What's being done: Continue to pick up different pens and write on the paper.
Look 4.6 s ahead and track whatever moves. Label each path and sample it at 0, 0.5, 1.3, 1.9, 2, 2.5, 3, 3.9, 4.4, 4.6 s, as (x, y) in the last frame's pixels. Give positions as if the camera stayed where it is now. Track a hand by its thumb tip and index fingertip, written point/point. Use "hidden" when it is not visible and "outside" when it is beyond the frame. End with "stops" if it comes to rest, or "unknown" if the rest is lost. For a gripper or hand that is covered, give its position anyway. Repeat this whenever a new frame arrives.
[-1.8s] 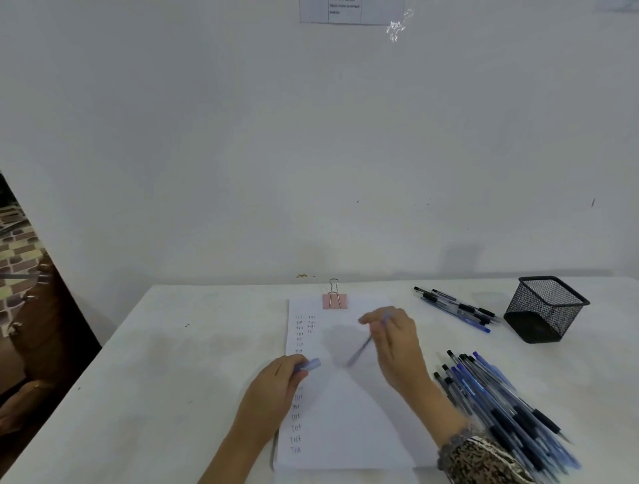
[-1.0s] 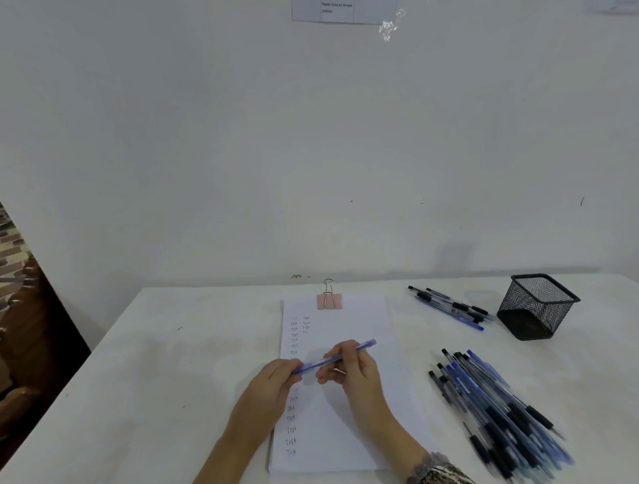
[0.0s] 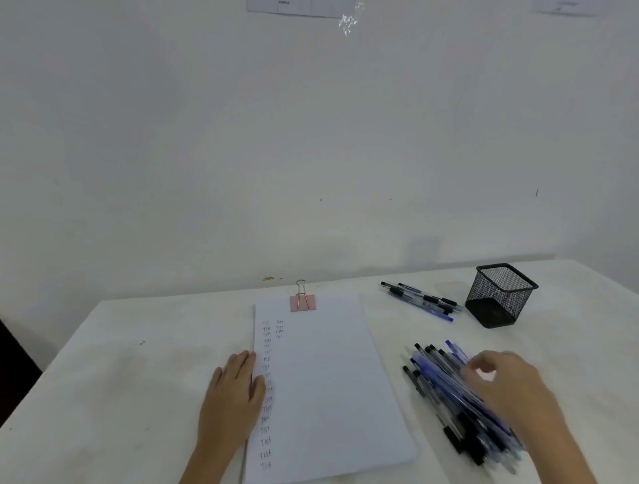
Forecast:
blue retractable pen: (425, 308) (422, 304) (433, 254) (313, 293) (320, 305) (311, 309) (297, 310) (297, 310) (319, 304) (332, 320)
right hand: (460, 371)/(462, 375) (443, 312)/(447, 307) (473, 212)/(447, 224) (323, 281)/(308, 288) (301, 297)/(308, 297) (290, 323)/(304, 317) (281, 329)/(294, 324) (285, 328)/(296, 323) (299, 292)/(309, 314) (344, 304)/(325, 312)

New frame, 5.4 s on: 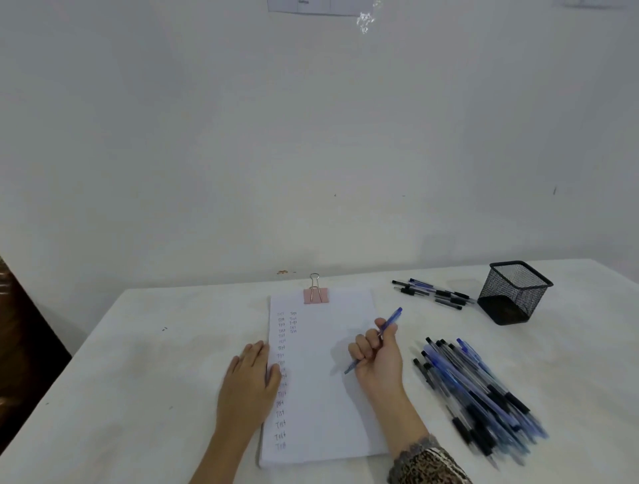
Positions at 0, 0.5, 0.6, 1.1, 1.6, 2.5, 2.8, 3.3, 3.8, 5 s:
clear pen with black grip: hidden hidden hidden hidden hidden (346, 321) (321, 301) (327, 310) (313, 307) (311, 309)
left hand: (275, 362)/(263, 336) (276, 359)/(265, 337) (276, 359)/(265, 338) (280, 357)/(262, 333) (275, 363)/(263, 341) (272, 360)/(262, 332) (271, 362)/(262, 331) (267, 363)/(261, 331) (262, 365)/(263, 333) (261, 362)/(262, 332)
right hand: (390, 323)/(374, 324) (465, 368)/(465, 367) (464, 364)/(464, 360) (445, 290)/(442, 296) (427, 290)/(426, 293) (377, 288)/(362, 286) (335, 287)/(314, 293) (296, 322)/(312, 315) (294, 325)/(307, 320) (298, 324)/(310, 322)

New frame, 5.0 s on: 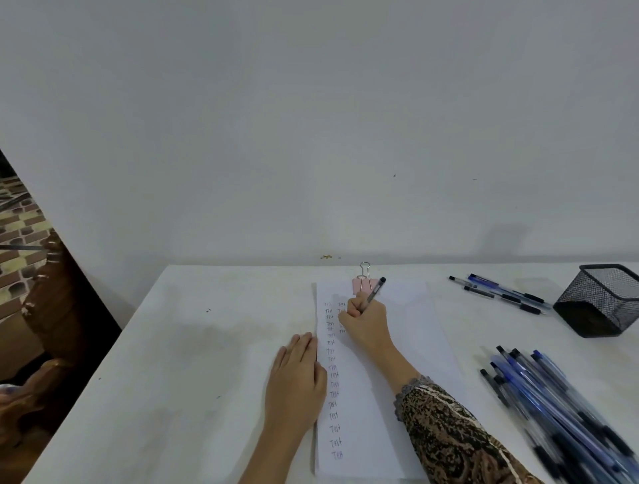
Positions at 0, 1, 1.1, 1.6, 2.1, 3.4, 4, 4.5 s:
clear pen with black grip: (365, 302) (406, 339) (412, 343) (539, 322) (560, 386) hidden hidden hidden
clear pen with black grip: hidden hidden hidden hidden hidden (493, 273) (397, 312) (382, 306)
left hand: (313, 358)/(311, 324) (316, 362)/(311, 330) (317, 364)/(311, 331) (318, 363)/(310, 335) (319, 361)/(310, 338) (318, 363)/(312, 332) (315, 360)/(314, 334) (310, 354)/(313, 328)
right hand: (349, 317)/(365, 318) (432, 322)/(422, 309) (441, 333)/(430, 314) (536, 326)/(528, 312) (558, 402)/(536, 376) (488, 258)/(482, 263) (425, 280)/(406, 272) (363, 305)/(371, 301)

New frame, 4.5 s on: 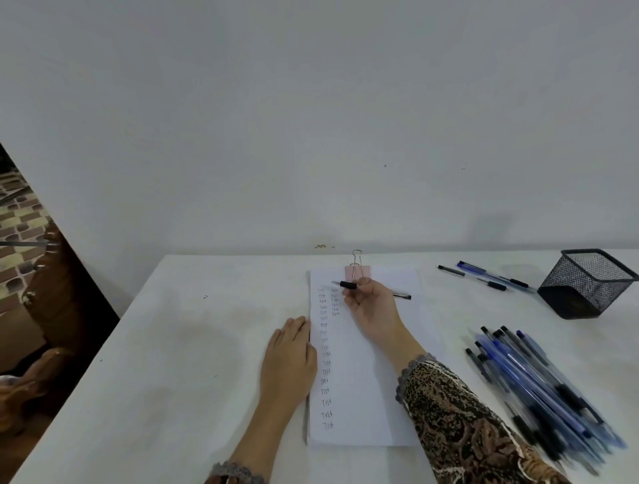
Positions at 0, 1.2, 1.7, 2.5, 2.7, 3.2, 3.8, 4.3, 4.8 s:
clear pen with black grip: (372, 290) (364, 293) (364, 293) (375, 295) (389, 295) (417, 320) (536, 363) hidden hidden
left hand: (304, 336)/(307, 312) (306, 336)/(307, 311) (305, 335)/(305, 309) (305, 335)/(306, 310) (306, 335)/(306, 307) (308, 343)/(305, 315) (309, 339)/(306, 318) (309, 343)/(304, 315) (308, 342)/(306, 333)
right hand: (355, 290)/(362, 286) (342, 305)/(358, 306) (343, 304)/(359, 305) (349, 299)/(369, 302) (398, 271)/(380, 293) (427, 307)/(407, 300) (536, 353)/(525, 352) (519, 299)/(519, 303) (454, 270)/(453, 269)

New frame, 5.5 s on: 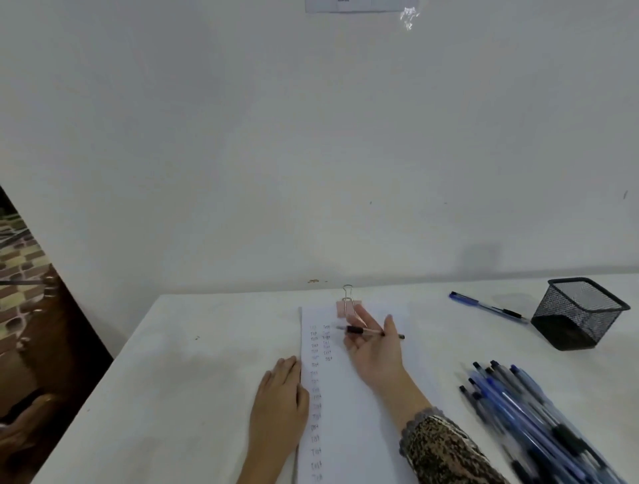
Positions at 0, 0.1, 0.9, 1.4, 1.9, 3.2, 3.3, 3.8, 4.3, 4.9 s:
clear pen with black grip: (371, 331) (362, 330) (351, 337) (354, 337) (358, 336) (411, 347) (451, 339) (519, 390) hidden hidden
blue retractable pen: (485, 306) (485, 306) (485, 306) (485, 306) (485, 306) (485, 306) (485, 306) (485, 306) (480, 303) (474, 276)
left hand: (294, 383)/(294, 350) (295, 383)/(296, 351) (296, 377)/(296, 348) (297, 379)/(296, 349) (296, 377)/(296, 349) (298, 382)/(296, 354) (298, 384)/(297, 354) (300, 386)/(297, 358) (299, 382)/(297, 367) (298, 383)/(296, 354)
right hand: (386, 311)/(354, 306) (377, 309)/(342, 319) (331, 352)/(348, 351) (333, 349)/(348, 351) (337, 348)/(351, 350) (421, 335)/(407, 326) (452, 333)/(438, 320) (506, 394)/(510, 386) (483, 304)/(478, 307) (462, 243)/(467, 267)

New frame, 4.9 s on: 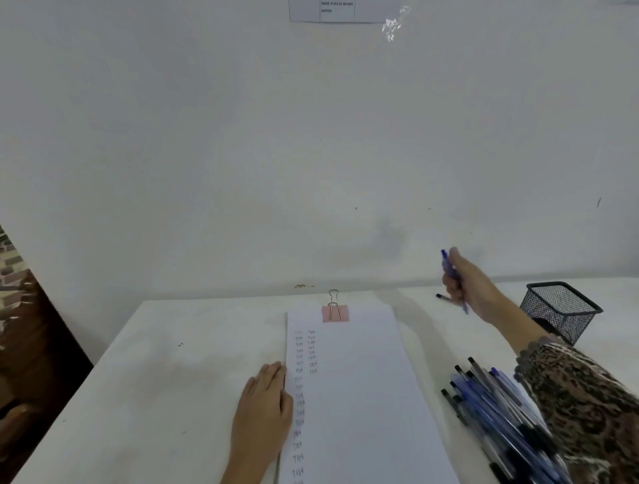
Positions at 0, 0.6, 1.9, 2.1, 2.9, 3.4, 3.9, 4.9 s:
blue retractable pen: (454, 280) (353, 364) (335, 352) (336, 350) (340, 351) (367, 339) (387, 374) (428, 386)
right hand: (443, 248)/(448, 272) (388, 340)/(369, 338) (315, 367)/(331, 365) (316, 366)/(333, 363) (321, 362)/(337, 364) (361, 321)/(357, 353) (401, 346)/(387, 344) (429, 357)/(411, 351)

